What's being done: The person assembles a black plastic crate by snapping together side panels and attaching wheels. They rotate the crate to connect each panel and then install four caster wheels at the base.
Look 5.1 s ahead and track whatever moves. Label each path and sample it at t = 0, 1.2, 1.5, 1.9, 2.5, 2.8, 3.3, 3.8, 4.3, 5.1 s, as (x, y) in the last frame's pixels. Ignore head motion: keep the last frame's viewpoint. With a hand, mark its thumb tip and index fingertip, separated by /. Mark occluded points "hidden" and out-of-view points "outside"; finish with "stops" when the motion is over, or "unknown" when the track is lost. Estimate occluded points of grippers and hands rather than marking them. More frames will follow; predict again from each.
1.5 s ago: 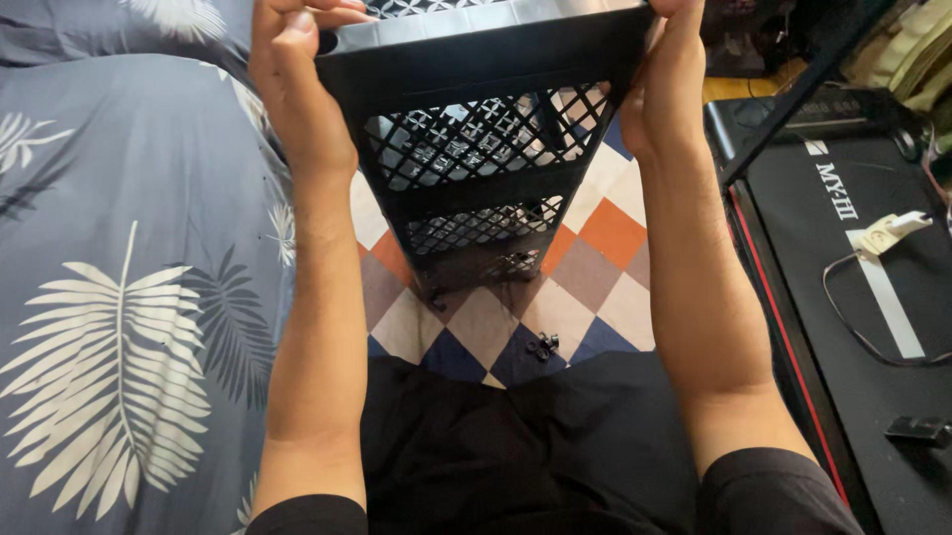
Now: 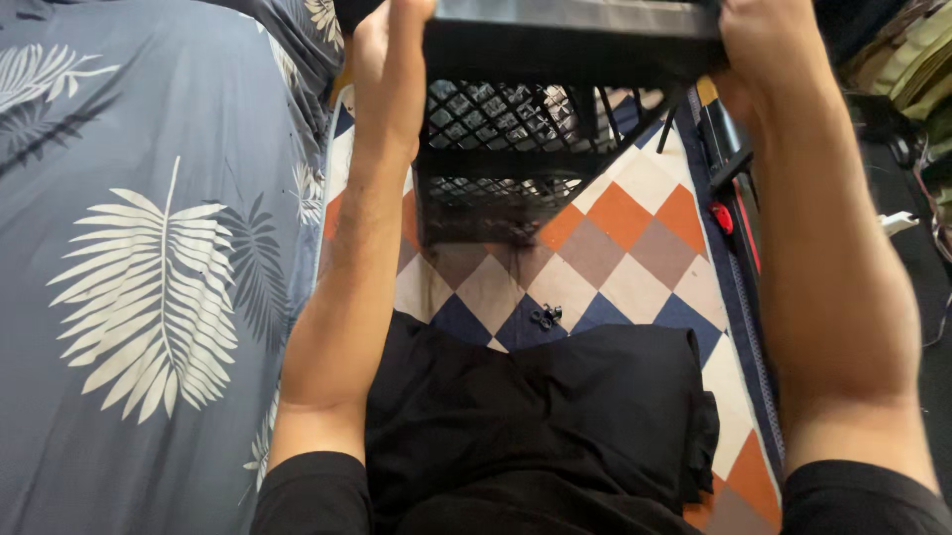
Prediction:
black plastic tiered crate: (528, 97) (557, 218) (527, 217) (524, 199) (518, 185) (515, 172) stops
left hand: outside/(421, 36) (537, 348)/(557, 287) (502, 363)/(436, 281) (464, 306)/(437, 258) (456, 270)/(439, 242) (459, 253)/(437, 221) (473, 286)/(458, 276) (550, 331)/(551, 316) (517, 325)/(512, 327) (453, 275)/(430, 258)
right hand: outside (524, 385)/(520, 373) (489, 379)/(484, 367) (479, 333)/(470, 336) (578, 271)/(594, 254) (572, 252)/(586, 239) (574, 305)/(568, 286) (564, 318)/(566, 303) (563, 302)/(559, 290) (563, 302)/(563, 295)

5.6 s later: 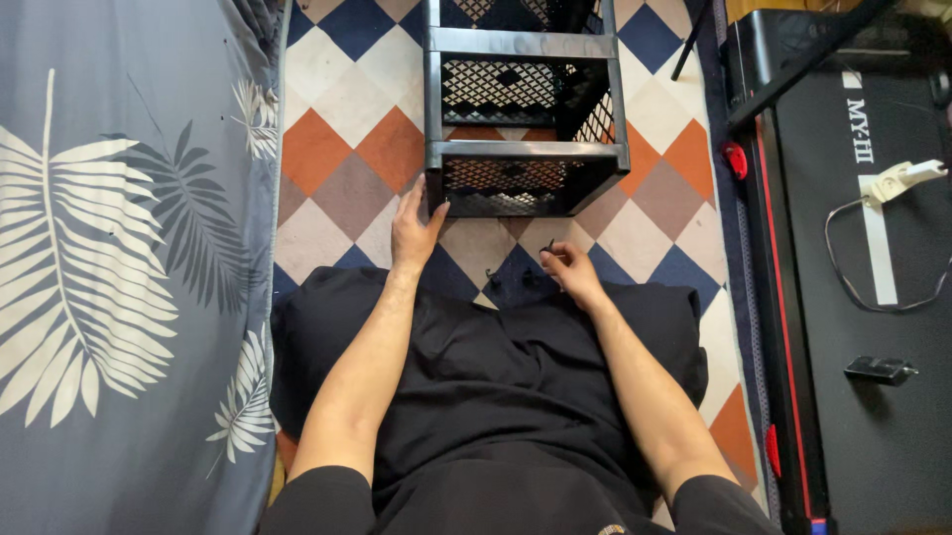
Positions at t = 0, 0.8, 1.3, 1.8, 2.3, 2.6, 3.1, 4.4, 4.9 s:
small black plastic hook cap: (549, 250) (430, 178) (432, 180) (431, 178) (432, 180) (432, 180) (427, 180) (430, 179) (437, 180)
left hand: (445, 206)/(420, 175) (456, 205)/(415, 160) (449, 201)/(418, 163) (428, 190)/(423, 174) (425, 185)/(421, 159) (424, 183)/(422, 159) (439, 192)/(416, 147) (436, 181)/(433, 194) (429, 184)/(463, 199)
right hand: (544, 257)/(548, 252) (433, 189)/(434, 165) (437, 191)/(434, 167) (436, 190)/(433, 158) (436, 189)/(432, 150) (432, 191)/(432, 142) (433, 186)/(431, 147) (444, 187)/(435, 154) (440, 190)/(441, 153)

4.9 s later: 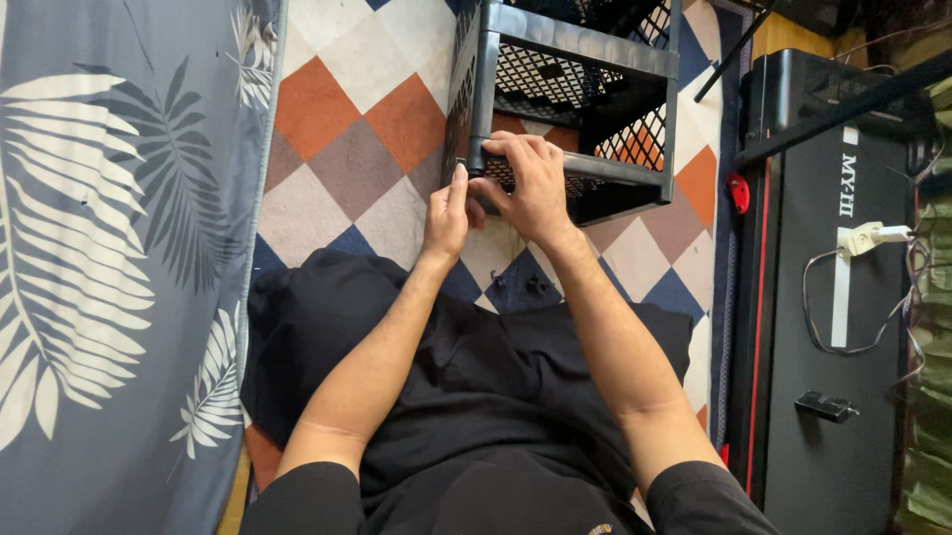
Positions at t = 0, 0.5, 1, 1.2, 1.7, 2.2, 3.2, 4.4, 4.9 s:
left hand: (458, 170)/(489, 193) (475, 182)/(462, 166) (476, 183)/(466, 160) (468, 174)/(461, 157) (469, 172)/(456, 159) (439, 161)/(458, 161) (482, 188)/(462, 152) (479, 180)/(461, 155) (479, 180)/(472, 150)

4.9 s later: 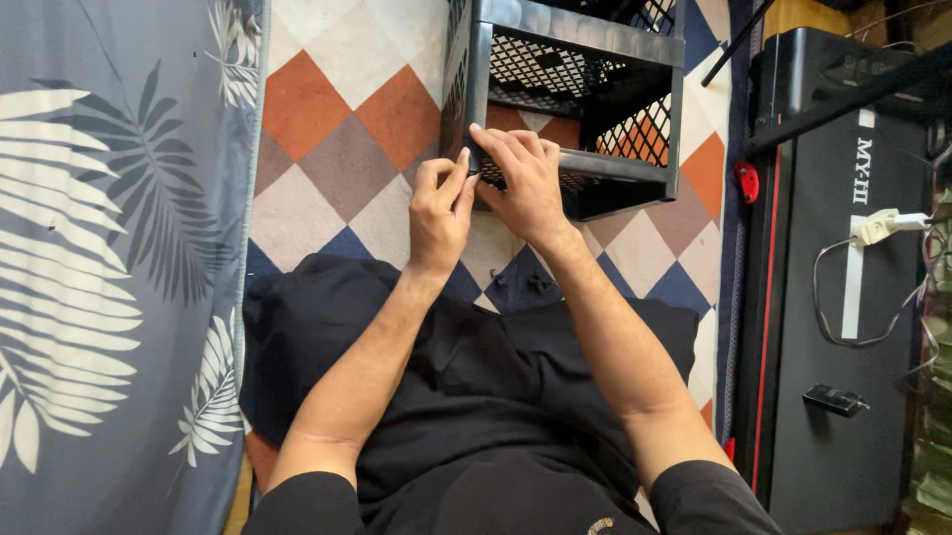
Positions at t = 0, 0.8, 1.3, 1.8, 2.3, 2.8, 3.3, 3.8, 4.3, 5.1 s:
small black plastic hook cap: (538, 284) (538, 284) (538, 284) (538, 284) (538, 284) (544, 274) (583, 267) (711, 231) (697, 219) (749, 227)
left hand: (475, 178)/(467, 147) (475, 183)/(471, 167) (478, 190)/(465, 168) (476, 192)/(470, 168) (458, 185)/(449, 164) (439, 198)/(426, 181) (456, 228)/(452, 219) (659, 213)/(685, 172) (653, 210)/(672, 169) (673, 227)/(671, 168)
right hand: (480, 185)/(475, 128) (479, 184)/(479, 132) (481, 187)/(479, 135) (480, 188)/(480, 135) (471, 188)/(481, 133) (539, 276)/(545, 258) (573, 259)/(568, 247) (662, 225)/(672, 218) (643, 216)/(661, 210) (664, 215)/(679, 197)

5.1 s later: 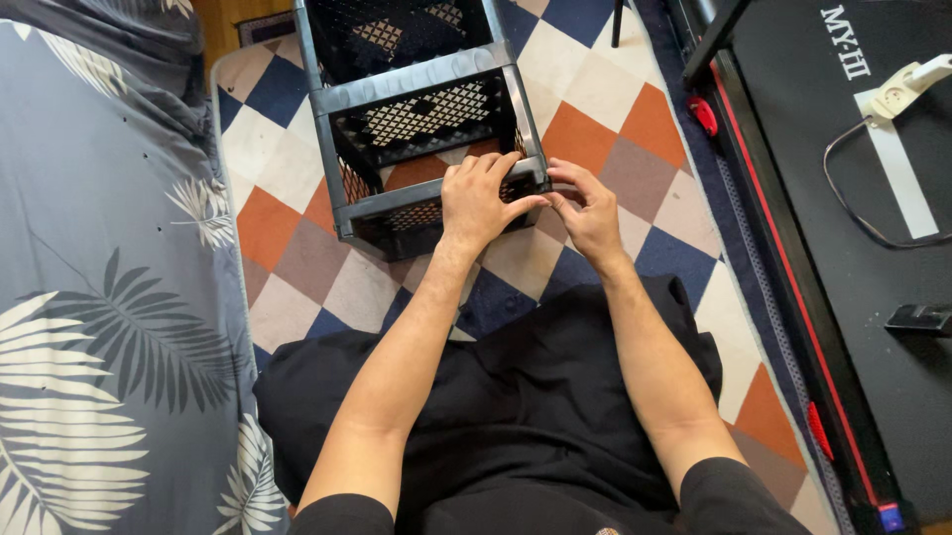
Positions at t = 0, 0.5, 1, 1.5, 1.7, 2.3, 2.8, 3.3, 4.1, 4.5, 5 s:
black plastic tiered crate: (421, 111) (421, 111) (421, 111) (421, 111) (421, 111) (426, 122) (420, 124) (422, 131) (375, 66) (374, 71) (374, 74)
small black plastic hook cap: (544, 186) (539, 182) (534, 178) (515, 196) (515, 196) (515, 196) (515, 196) (515, 196) hidden hidden hidden
small black plastic hook cap: (513, 305) (513, 305) (513, 305) (513, 305) (499, 296) (530, 247) (526, 227) (594, 240) (596, 265) (576, 266) (575, 266)
left hand: (547, 201)/(514, 155) (546, 198)/(511, 155) (540, 189)/(509, 151) (465, 249)/(458, 237) (415, 283)/(413, 279) (393, 261)/(361, 244) (366, 263)/(342, 249) (336, 275)/(289, 253) (268, 227)/(230, 203) stops
right hand: (546, 193)/(549, 170) (548, 189)/(547, 170) (544, 184)/(546, 168) (510, 272)/(511, 266) (504, 314)/(504, 289) (534, 247)/(537, 234) (536, 229)/(534, 213) (612, 212)/(603, 185) (587, 241)/(586, 227) (569, 243)/(594, 203) (565, 239)/(576, 205)

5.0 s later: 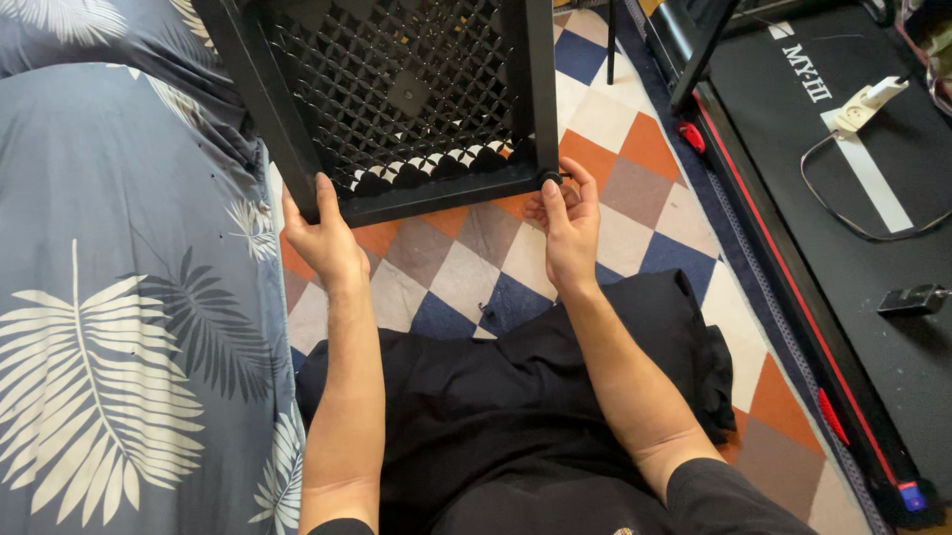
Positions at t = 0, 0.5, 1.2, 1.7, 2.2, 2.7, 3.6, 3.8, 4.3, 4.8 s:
black plastic tiered crate: (402, 74) (399, 74) (395, 75) (401, 80) (399, 80) (404, 80) (420, 40) (420, 41) (437, 41) (441, 53)
small black plastic hook cap: (552, 178) (552, 180) (546, 178) (555, 176) (551, 177) (538, 155) stops
small black plastic hook cap: (488, 314) (488, 314) (488, 314) (488, 314) (488, 314) (488, 314) (490, 302) (467, 288) (306, 243) (324, 240)
left hand: (323, 178)/(298, 161) (321, 180)/(291, 163) (318, 181)/(290, 162) (323, 183)/(297, 166) (325, 185)/(296, 168) (326, 181)/(304, 164) (493, 311)/(485, 296) (473, 287)/(461, 281) (316, 246)/(291, 235) (319, 235)/(311, 226)
right hand: (551, 184)/(559, 161) (548, 185)/(555, 161) (548, 184)/(575, 149) (554, 175)/(547, 145) (550, 176)/(543, 148) (532, 186)/(536, 160) (529, 135)/(525, 118) (524, 135)/(519, 119) (531, 147)/(525, 125) (531, 152)/(521, 135)

